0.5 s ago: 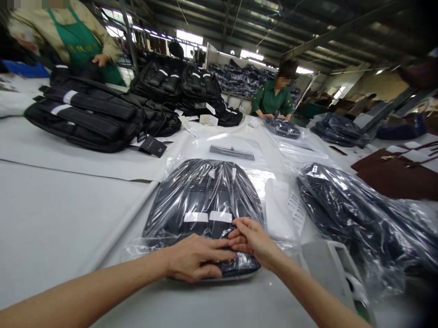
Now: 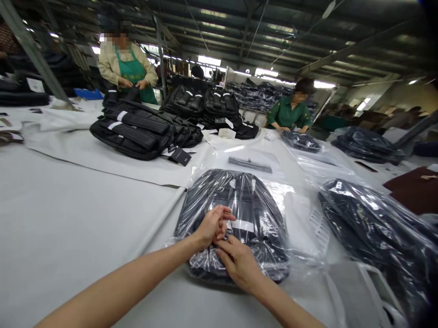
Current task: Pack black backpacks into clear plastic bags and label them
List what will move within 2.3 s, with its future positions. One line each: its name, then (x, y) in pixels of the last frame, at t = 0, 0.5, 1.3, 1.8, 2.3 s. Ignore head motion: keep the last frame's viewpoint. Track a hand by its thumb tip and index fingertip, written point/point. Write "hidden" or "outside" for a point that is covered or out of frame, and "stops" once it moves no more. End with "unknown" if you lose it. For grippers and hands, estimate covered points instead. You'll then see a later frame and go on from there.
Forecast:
left hand: (222, 206)/(228, 214) (205, 296)/(212, 254) unknown
right hand: (219, 254)/(212, 248) (216, 254)/(209, 245) outside outside (310, 315)/(305, 326)

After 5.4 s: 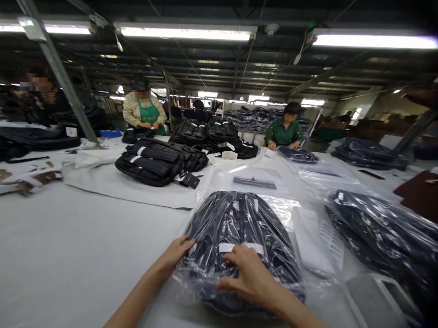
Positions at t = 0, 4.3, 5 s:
left hand: (194, 235)/(195, 232) (230, 294)/(234, 265) (234, 312)/(238, 271)
right hand: (220, 287)/(224, 268) (339, 313)/(341, 324) (228, 262)/(228, 261)

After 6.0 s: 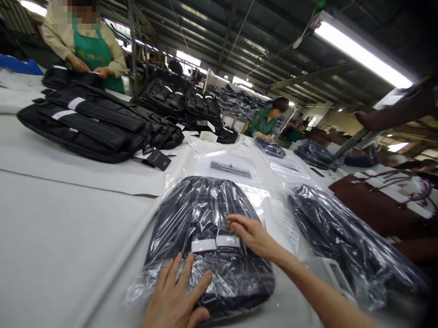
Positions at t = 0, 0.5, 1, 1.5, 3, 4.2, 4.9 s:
black backpack in clear plastic bag: (205, 241) (210, 242) (212, 242) (212, 241) (218, 241) stops
left hand: (199, 308)/(212, 273) (196, 307)/(211, 273) (195, 308)/(211, 272) (191, 306)/(209, 272) (237, 314)/(236, 250) (230, 271)/(236, 264) (244, 315)/(240, 271)
right hand: (230, 231)/(223, 227) (243, 259)/(245, 263) (244, 270)/(244, 267) (242, 247)/(243, 255) (260, 319)/(266, 301) (243, 261)/(243, 273) (265, 241)/(258, 250)

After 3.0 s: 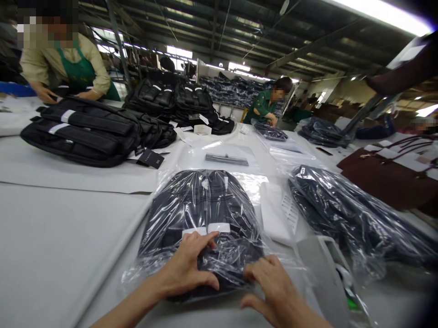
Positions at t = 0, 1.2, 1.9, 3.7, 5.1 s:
left hand: (218, 290)/(219, 235) (211, 253)/(217, 246) (232, 292)/(230, 253) (232, 290)/(231, 255) (227, 287)/(231, 255)
right hand: (241, 294)/(247, 277) (230, 245)/(232, 256) (249, 223)/(244, 233) (314, 295)/(314, 303) (308, 318)/(282, 263)

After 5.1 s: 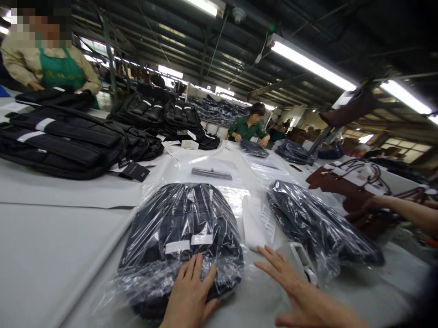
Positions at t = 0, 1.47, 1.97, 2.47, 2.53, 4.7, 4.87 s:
black backpack in clear plastic bag: (183, 241) (189, 238) (151, 213) (164, 240) (172, 214) stops
white barcode label sheet: (255, 223) (255, 223) (255, 223) (255, 223) (255, 223) (303, 265) (299, 237)
left hand: (210, 302)/(215, 268) (130, 253)/(121, 250) unknown
right hand: (282, 319)/(260, 270) (236, 247)/(237, 234) (195, 252)/(196, 246) (254, 245)/(233, 249) (251, 246)/(238, 249) (320, 244)/(303, 238) (312, 210)/(300, 211)

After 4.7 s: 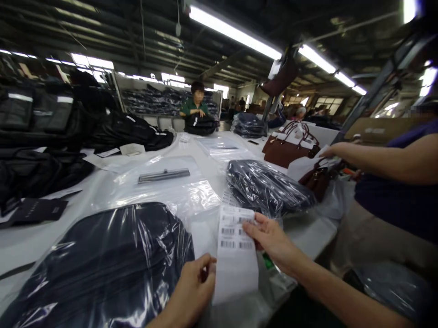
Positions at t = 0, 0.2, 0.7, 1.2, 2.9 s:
black backpack in clear plastic bag: (109, 269) (109, 269) (109, 269) (109, 269) (130, 274)
white barcode label sheet: (236, 251) (231, 223) (219, 214) (221, 214) (199, 227)
left hand: (228, 281)/(228, 285) (207, 245)/(204, 232) (218, 199)/(212, 195) (222, 213)/(217, 195) (145, 213)/(148, 203)
right hand: (243, 227)/(237, 221) (235, 193)/(233, 195) (227, 194)/(228, 191) (228, 204)/(225, 197) (190, 195)/(192, 193)

